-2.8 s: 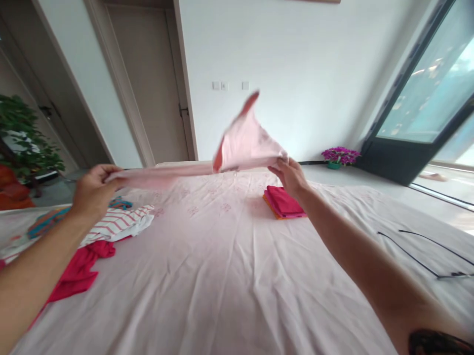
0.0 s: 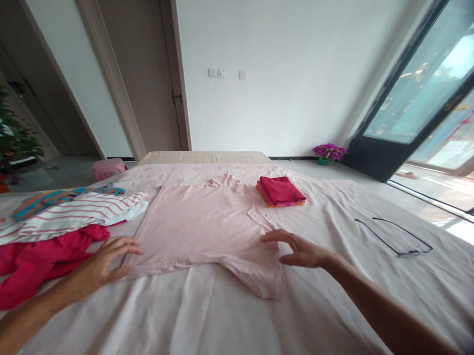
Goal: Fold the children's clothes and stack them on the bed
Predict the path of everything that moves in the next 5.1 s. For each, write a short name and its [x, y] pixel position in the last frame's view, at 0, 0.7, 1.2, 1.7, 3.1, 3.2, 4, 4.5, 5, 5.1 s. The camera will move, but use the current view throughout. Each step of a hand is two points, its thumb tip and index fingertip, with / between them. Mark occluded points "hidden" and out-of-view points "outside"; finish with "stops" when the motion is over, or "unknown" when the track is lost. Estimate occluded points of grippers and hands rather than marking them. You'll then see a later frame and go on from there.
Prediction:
pink printed T-shirt: [204, 227] [206, 210] [207, 209] [207, 223] [205, 223] [204, 223] [206, 218] [203, 220] stops
left hand: [133, 266]/[142, 253] [157, 206]/[154, 204] [154, 216]/[152, 207] [138, 247]/[146, 235] [149, 226]/[149, 218] [152, 226]/[156, 217] [173, 238]/[171, 221] [147, 233]/[139, 224] [150, 232]/[144, 225] [150, 232]/[145, 228]
right hand: [280, 259]/[263, 241] [251, 195]/[250, 197] [261, 209]/[262, 202] [278, 223]/[271, 219] [251, 200]/[250, 200] [252, 201]/[251, 199] [246, 216]/[247, 204] stops

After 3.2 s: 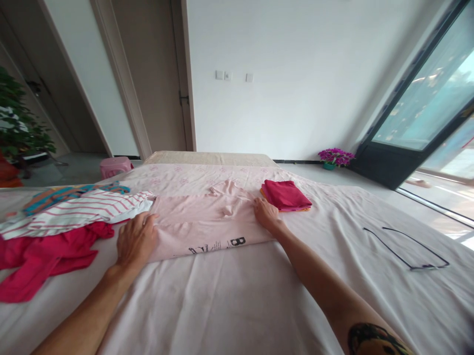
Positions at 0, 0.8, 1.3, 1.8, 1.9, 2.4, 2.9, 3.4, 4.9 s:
left hand: [155, 226]/[160, 216] [176, 238]/[174, 222] [151, 233]/[143, 223] [153, 231]/[147, 224] [153, 231]/[149, 227] [157, 229]/[161, 222] [234, 221]/[238, 213] [208, 225]/[210, 211] [150, 238]/[149, 225]
right hand: [257, 204]/[255, 202] [250, 219]/[251, 207] [249, 218]/[251, 207] [250, 219]/[251, 207] [250, 219]/[251, 208] [251, 219]/[251, 208] [252, 221]/[246, 211] [258, 217]/[259, 213] [269, 219]/[270, 217]

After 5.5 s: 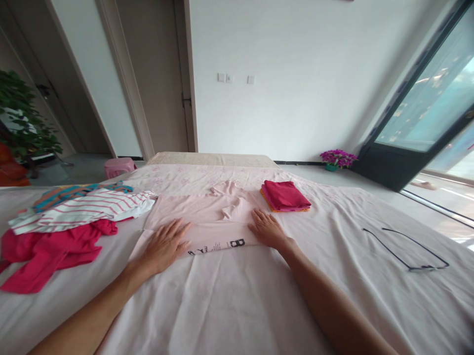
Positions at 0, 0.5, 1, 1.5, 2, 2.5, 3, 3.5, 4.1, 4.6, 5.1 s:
pink printed T-shirt: [209, 222] [208, 222] [207, 221] [206, 221] [202, 228] [205, 229] [209, 231] [212, 231] [211, 224] [201, 223] [203, 221]
left hand: [187, 242]/[190, 226] [186, 243]/[190, 226] [186, 242]/[190, 225] [186, 242]/[190, 225] [159, 215]/[170, 204] [162, 201]/[164, 202] [155, 237]/[164, 235] [165, 229]/[167, 228] [192, 213]/[196, 211] [224, 221]/[229, 208] [225, 218]/[233, 218]
right hand: [250, 224]/[251, 213] [236, 212]/[236, 201] [239, 192]/[238, 191] [237, 188]/[236, 190] [249, 225]/[235, 219] [255, 209]/[247, 206] [260, 220]/[253, 216] [265, 220]/[254, 217] [254, 206]/[254, 202] [248, 207]/[245, 205] [259, 223]/[250, 221]

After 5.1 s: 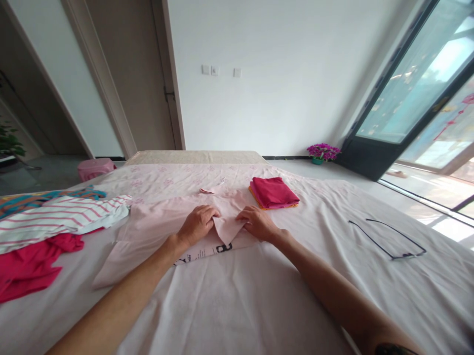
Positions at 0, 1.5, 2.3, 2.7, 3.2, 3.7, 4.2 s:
pink printed T-shirt: [185, 227] [187, 230] [189, 235] [188, 241] stops
left hand: [211, 221]/[219, 220] [149, 217]/[148, 210] [140, 214]/[141, 210] [132, 238]/[139, 220] [114, 258]/[130, 245] [126, 257]/[133, 253] [131, 260]/[139, 252]
right hand: [247, 224]/[237, 223] [212, 193]/[210, 194] [244, 205]/[232, 202] [248, 229]/[236, 229] [254, 236]/[243, 238] unknown

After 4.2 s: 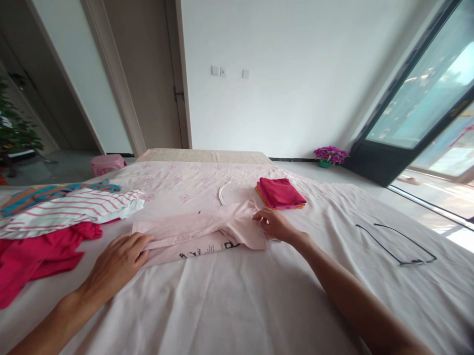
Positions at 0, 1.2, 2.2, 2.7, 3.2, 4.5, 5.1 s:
pink printed T-shirt: [201, 235] [201, 233] [192, 232] [194, 235] [193, 235] [199, 234] [198, 234]
left hand: [147, 249]/[153, 242] [158, 249]/[169, 244] [220, 229]/[230, 225] [216, 229]/[226, 224] [214, 226]/[224, 221] [135, 236]/[149, 232] [122, 250]/[142, 243]
right hand: [264, 223]/[254, 220] [251, 211]/[247, 210] [246, 212]/[248, 213] [267, 215]/[257, 212] [264, 215]/[253, 216] [245, 226]/[241, 228] [256, 230]/[248, 232]

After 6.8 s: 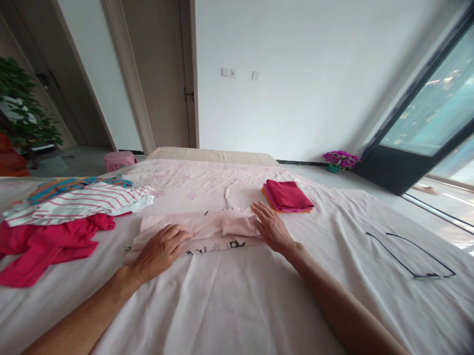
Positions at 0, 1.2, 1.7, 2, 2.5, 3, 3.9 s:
pink printed T-shirt: [207, 232] [203, 233] [205, 234] [205, 234] [221, 230] [232, 229] [229, 231]
left hand: [181, 242]/[192, 239] [160, 234]/[161, 219] unknown
right hand: [255, 221]/[251, 208] [245, 237]/[240, 219] [224, 242]/[220, 221] [224, 244]/[220, 223] [229, 240]/[225, 220] [246, 229]/[237, 210] [247, 221]/[240, 212]

